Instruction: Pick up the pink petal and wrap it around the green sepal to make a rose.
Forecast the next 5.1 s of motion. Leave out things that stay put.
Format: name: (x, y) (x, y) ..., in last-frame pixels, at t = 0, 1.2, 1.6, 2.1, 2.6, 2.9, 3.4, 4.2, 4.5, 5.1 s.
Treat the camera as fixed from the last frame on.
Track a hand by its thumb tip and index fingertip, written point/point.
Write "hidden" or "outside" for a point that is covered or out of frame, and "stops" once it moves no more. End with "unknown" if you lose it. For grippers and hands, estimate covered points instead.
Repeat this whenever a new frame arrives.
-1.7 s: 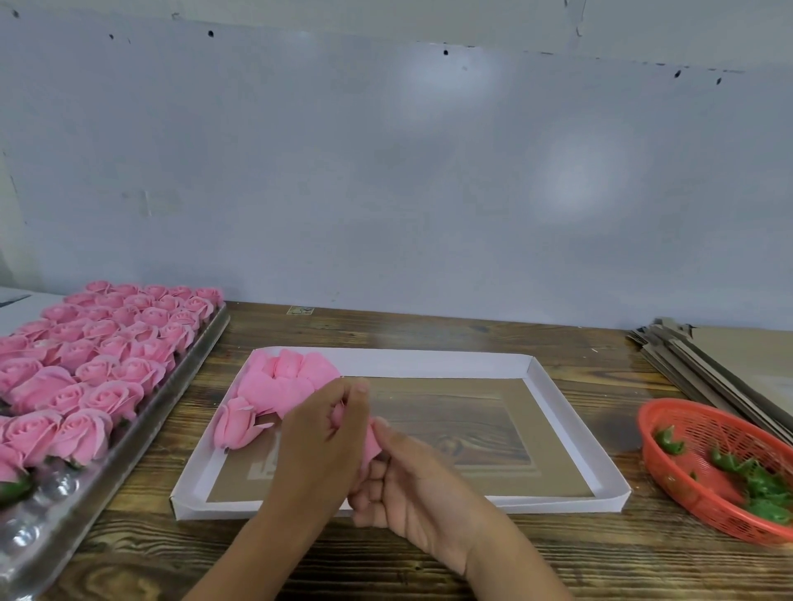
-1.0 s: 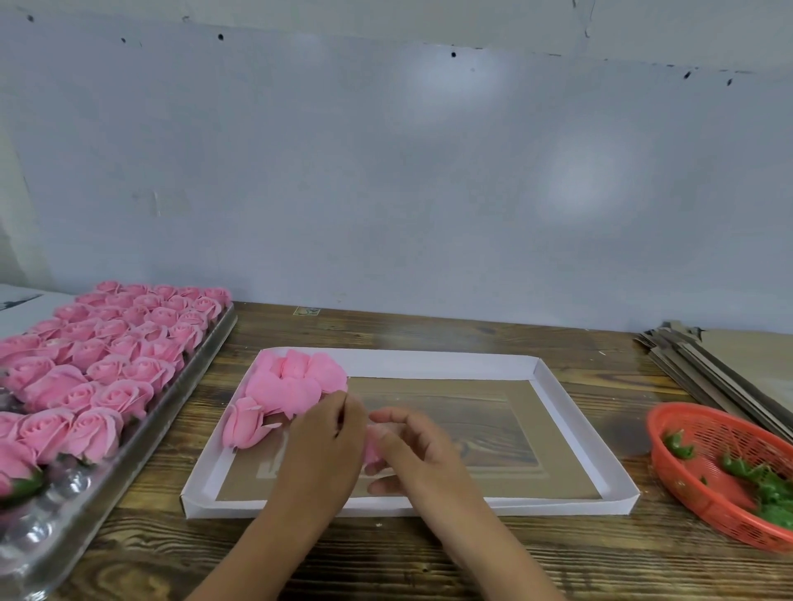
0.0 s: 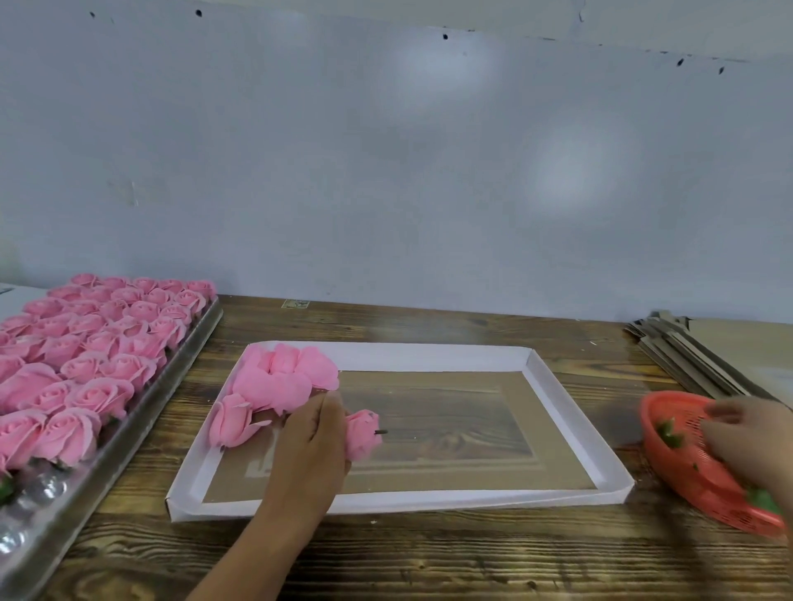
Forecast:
pink foam rose: (359, 434) (359, 437) (358, 435) (358, 441) (359, 452) (359, 440) (367, 420) (372, 410) (371, 416) (380, 451)
green plastic sepal: hidden (418, 418) (389, 419) (374, 436) (369, 445) (373, 436) (391, 422) (400, 422) (396, 433) hidden
left hand: (330, 395)/(341, 434) (329, 401)/(333, 442) (326, 399)/(333, 435) (326, 402)/(338, 440) (338, 407)/(348, 443) (341, 400)/(356, 437) (370, 418)/(375, 409) (386, 442)/(364, 382) (391, 444)/(353, 363) (383, 422)/(403, 424)
right hand: (702, 432)/(699, 415) (426, 416)/(410, 407) (386, 439)/(380, 401) (383, 452)/(379, 427) (371, 462)/(370, 436) (374, 459)/(375, 425) (402, 428)/(395, 422) (403, 436)/(401, 432) (383, 452)/(384, 420) (376, 470)/(360, 441)

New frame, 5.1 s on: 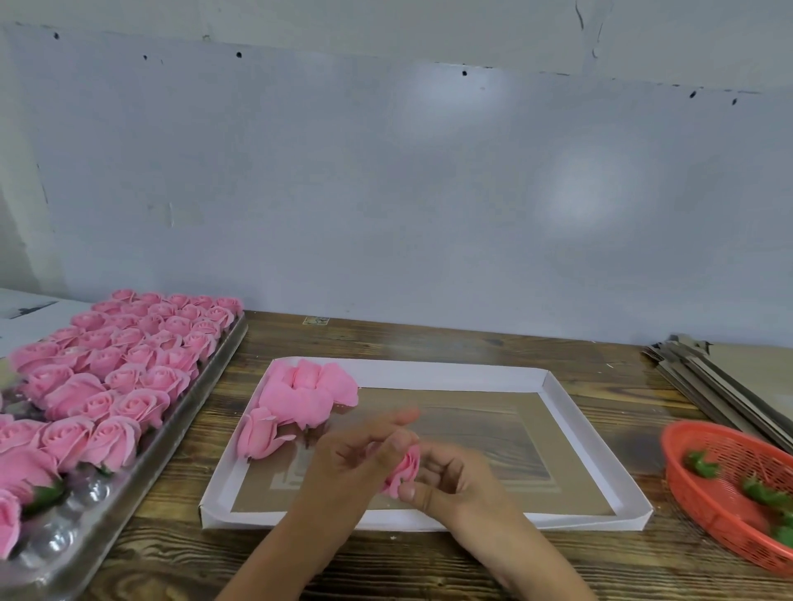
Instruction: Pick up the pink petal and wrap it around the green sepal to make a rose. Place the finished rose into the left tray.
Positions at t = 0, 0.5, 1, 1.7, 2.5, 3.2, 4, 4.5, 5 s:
pink foam rose: (401, 467) (390, 465) (393, 459) (401, 438) hidden hidden hidden hidden hidden
left hand: (406, 438)/(424, 442) (411, 441)/(422, 435) (417, 445)/(419, 420) (430, 470)/(419, 426) unknown
right hand: (397, 486)/(382, 456) (391, 477)/(377, 464) (394, 474)/(379, 456) (396, 463)/(395, 434) unknown

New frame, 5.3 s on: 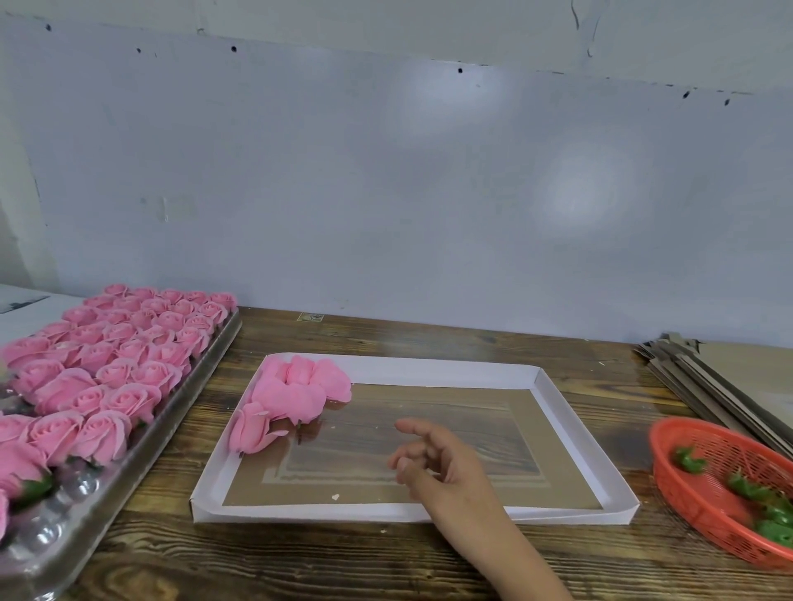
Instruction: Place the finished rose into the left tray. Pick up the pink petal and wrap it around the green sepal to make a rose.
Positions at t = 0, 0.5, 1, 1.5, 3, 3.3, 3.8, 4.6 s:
pink foam rose: (250, 429) (250, 429) (250, 429) (266, 431) (386, 425) (395, 430) (389, 424) (402, 434)

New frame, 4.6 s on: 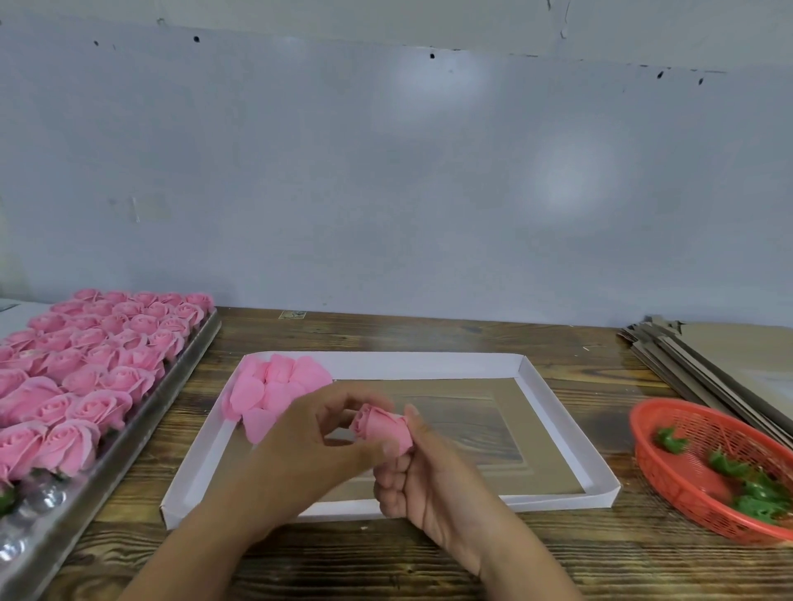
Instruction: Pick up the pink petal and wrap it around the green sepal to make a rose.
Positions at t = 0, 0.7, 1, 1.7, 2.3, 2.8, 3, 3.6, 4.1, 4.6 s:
pink foam rose: (383, 429) (376, 434) (356, 432) (357, 440) (357, 438) (357, 430) (354, 426) (354, 429) (357, 439) (361, 436)
green plastic sepal: hidden hidden hidden hidden (730, 415) (450, 417) (397, 426) (380, 428) (377, 436) (381, 449)
left hand: (401, 449)/(398, 404) (375, 432)/(378, 420) (356, 428)/(354, 419) (355, 438)/(353, 432) (355, 433)/(352, 428) (352, 428)/(351, 419) (345, 423)/(350, 414) (343, 426)/(353, 417) (358, 438)/(361, 426) (359, 439)/(351, 400)
right hand: (404, 401)/(353, 445) (386, 435)/(379, 418) (455, 407)/(448, 384) (685, 451)/(694, 473) (710, 437)/(709, 416) (444, 419)/(436, 411) (398, 432)/(376, 416) (385, 441)/(379, 414) (380, 454)/(373, 428) (371, 464)/(362, 437)

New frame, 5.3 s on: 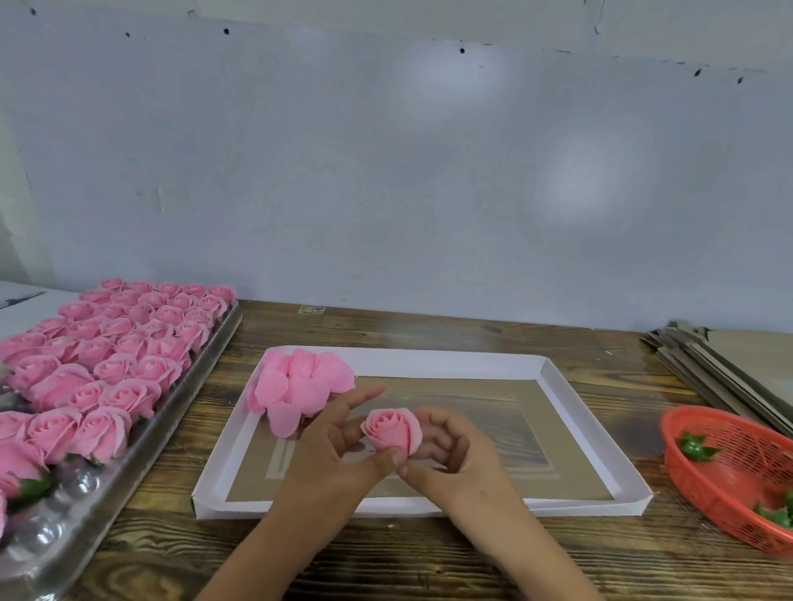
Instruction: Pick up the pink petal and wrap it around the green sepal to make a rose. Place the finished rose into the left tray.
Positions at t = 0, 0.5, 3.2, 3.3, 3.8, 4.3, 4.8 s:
pink foam rose: (392, 431) (389, 449) hidden hidden hidden hidden hidden
left hand: (405, 461)/(386, 392) (433, 453)/(428, 440) unknown
right hand: (388, 463)/(399, 420) (384, 479)/(370, 454) unknown

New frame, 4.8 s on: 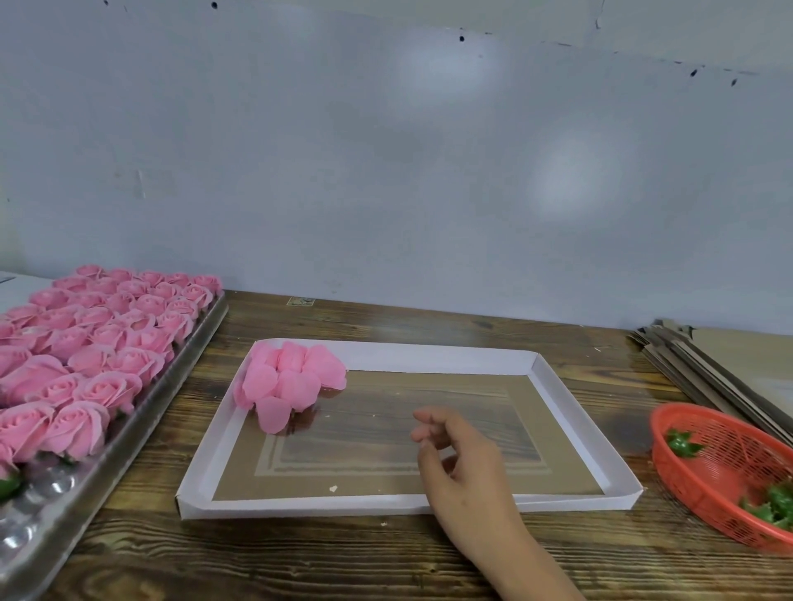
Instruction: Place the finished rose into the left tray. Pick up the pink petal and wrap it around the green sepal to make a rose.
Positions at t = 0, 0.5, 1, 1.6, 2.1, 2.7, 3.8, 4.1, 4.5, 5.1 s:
pink foam rose: (297, 388) (297, 388) (297, 388) (307, 386) (348, 380) (414, 407) (399, 427) (400, 430) (409, 424) (411, 435)

